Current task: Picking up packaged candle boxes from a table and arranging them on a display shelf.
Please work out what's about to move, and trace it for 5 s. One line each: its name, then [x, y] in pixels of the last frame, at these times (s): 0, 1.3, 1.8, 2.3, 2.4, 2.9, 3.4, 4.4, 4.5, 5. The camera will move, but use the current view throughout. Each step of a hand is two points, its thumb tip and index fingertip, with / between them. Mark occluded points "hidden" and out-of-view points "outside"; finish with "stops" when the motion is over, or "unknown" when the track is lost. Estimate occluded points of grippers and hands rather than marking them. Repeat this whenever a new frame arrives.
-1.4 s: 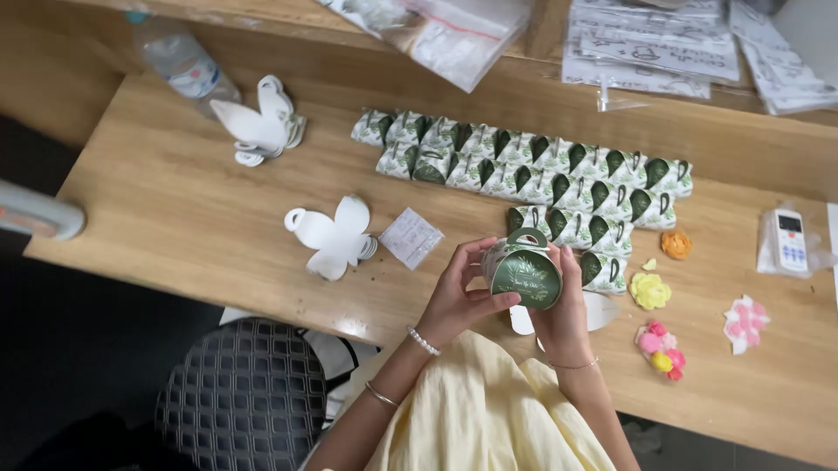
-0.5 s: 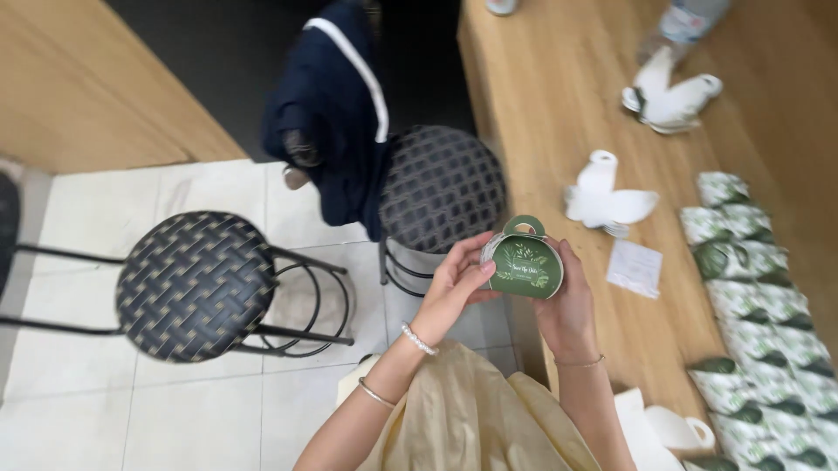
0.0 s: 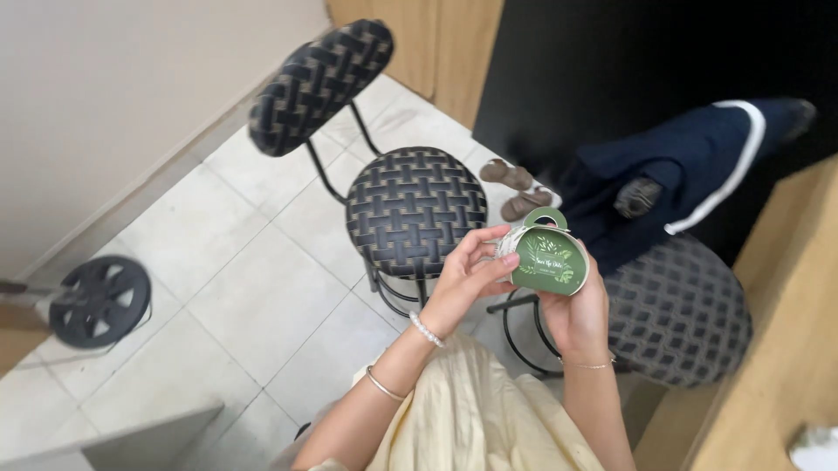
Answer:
small green and white leaf-print candle box: [545, 255] [157, 212] outside outside outside outside outside outside outside hidden
left hand: [509, 259]/[509, 229] [121, 244]/[117, 234] outside outside outside outside outside outside unknown
right hand: [581, 246]/[555, 235] [167, 175]/[150, 187] outside outside outside outside outside outside outside unknown

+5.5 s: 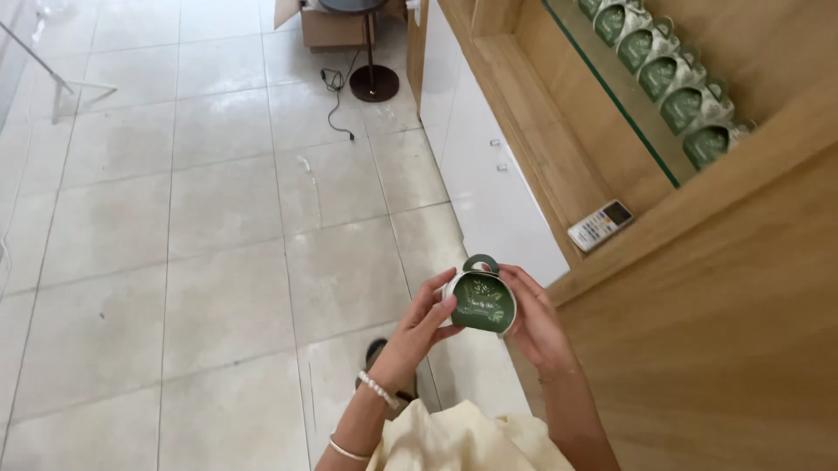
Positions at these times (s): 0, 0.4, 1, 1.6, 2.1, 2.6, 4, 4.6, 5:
small green and white leaf-print candle box: [481, 298] [454, 124] outside [490, 14] [513, 34] [513, 44] hidden hidden hidden
left hand: [448, 297]/[457, 271] [437, 123]/[436, 93] outside [478, 8]/[490, 11] [478, 26]/[481, 38] [470, 19]/[475, 33] [440, 192]/[439, 202] [550, 435]/[552, 394] outside
right hand: [510, 276]/[493, 269] [488, 118]/[475, 115] outside [484, 14]/[499, 20] [501, 41]/[528, 32] [502, 52]/[530, 44] [417, 195]/[422, 207] [486, 426]/[487, 441] outside

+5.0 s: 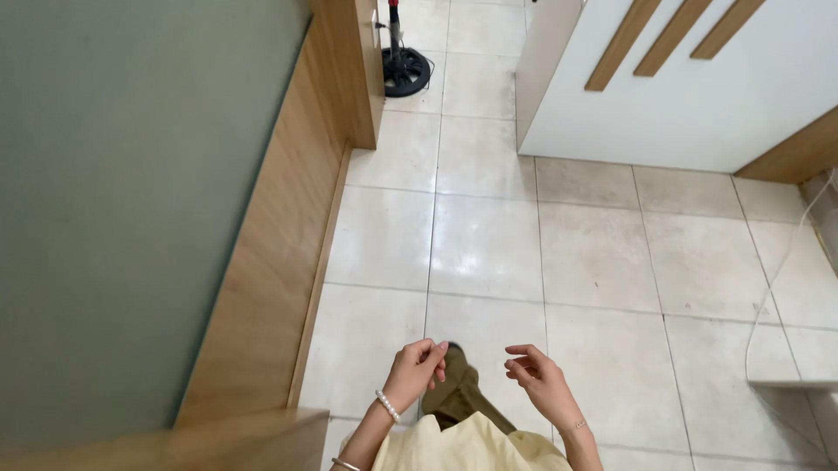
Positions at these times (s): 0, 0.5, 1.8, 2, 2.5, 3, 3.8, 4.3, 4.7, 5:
left hand: [445, 344]/[439, 367] [451, 151]/[454, 148] outside outside outside outside outside outside outside outside
right hand: [511, 362]/[507, 353] [504, 140]/[501, 139] outside outside outside outside outside outside outside outside

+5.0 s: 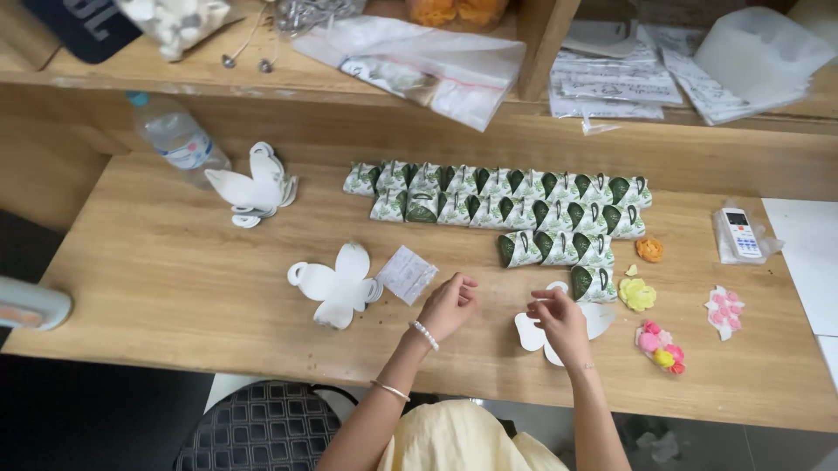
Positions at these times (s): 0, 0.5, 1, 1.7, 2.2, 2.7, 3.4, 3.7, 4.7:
small green and white leaf-print candle box: [519, 249] [515, 256] [505, 253] [444, 290] outside outside hidden hidden hidden
left hand: [475, 302]/[471, 286] [508, 284]/[492, 263] [495, 271]/[475, 257] [434, 310]/[415, 280] outside outside unknown
right hand: [538, 303]/[533, 296] [522, 257]/[531, 250] [515, 240]/[520, 239] [436, 247]/[430, 255] outside outside unknown

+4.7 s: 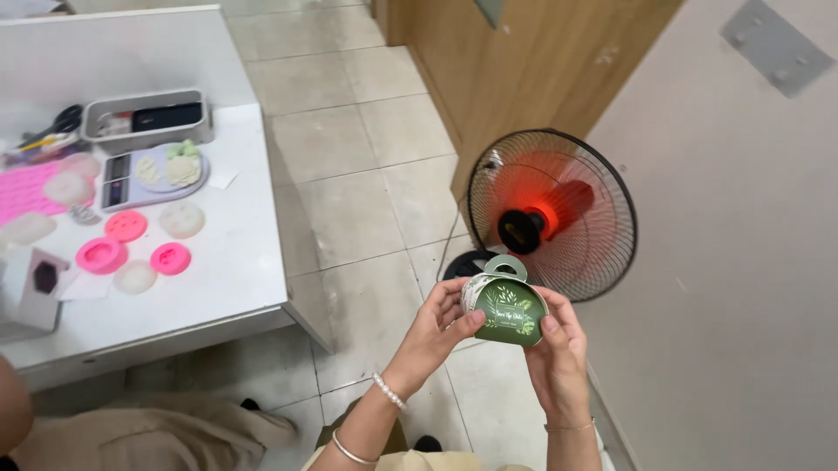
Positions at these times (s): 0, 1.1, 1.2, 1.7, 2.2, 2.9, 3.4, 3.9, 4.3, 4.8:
small green and white leaf-print candle box: [504, 305] outside outside outside outside outside outside outside outside outside
left hand: [481, 314]/[475, 282] outside outside outside outside outside outside outside outside outside
right hand: [549, 316]/[535, 290] outside outside outside outside outside outside outside outside outside

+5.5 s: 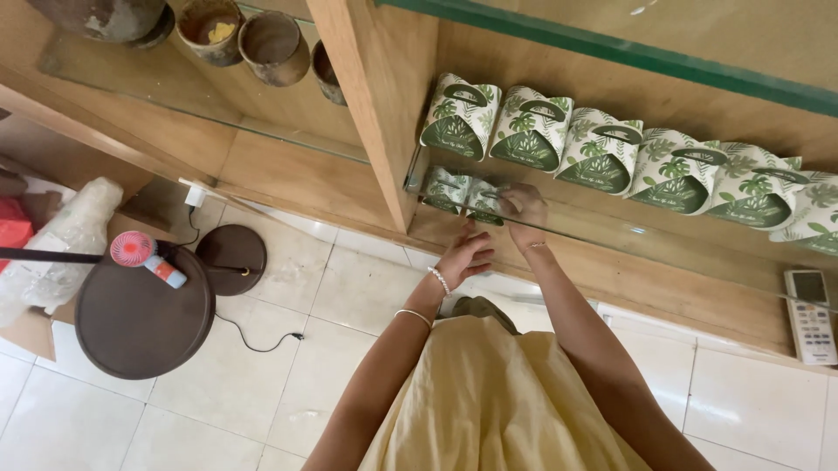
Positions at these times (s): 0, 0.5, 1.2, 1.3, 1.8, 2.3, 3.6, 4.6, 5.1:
left hand: [483, 239]/[475, 222] [493, 279]/[501, 274] [634, 394]/[630, 392] [707, 435]/[702, 427] outside outside outside outside outside
right hand: [501, 201]/[504, 194] [541, 262]/[545, 251] [673, 453]/[665, 442] outside outside outside outside outside outside

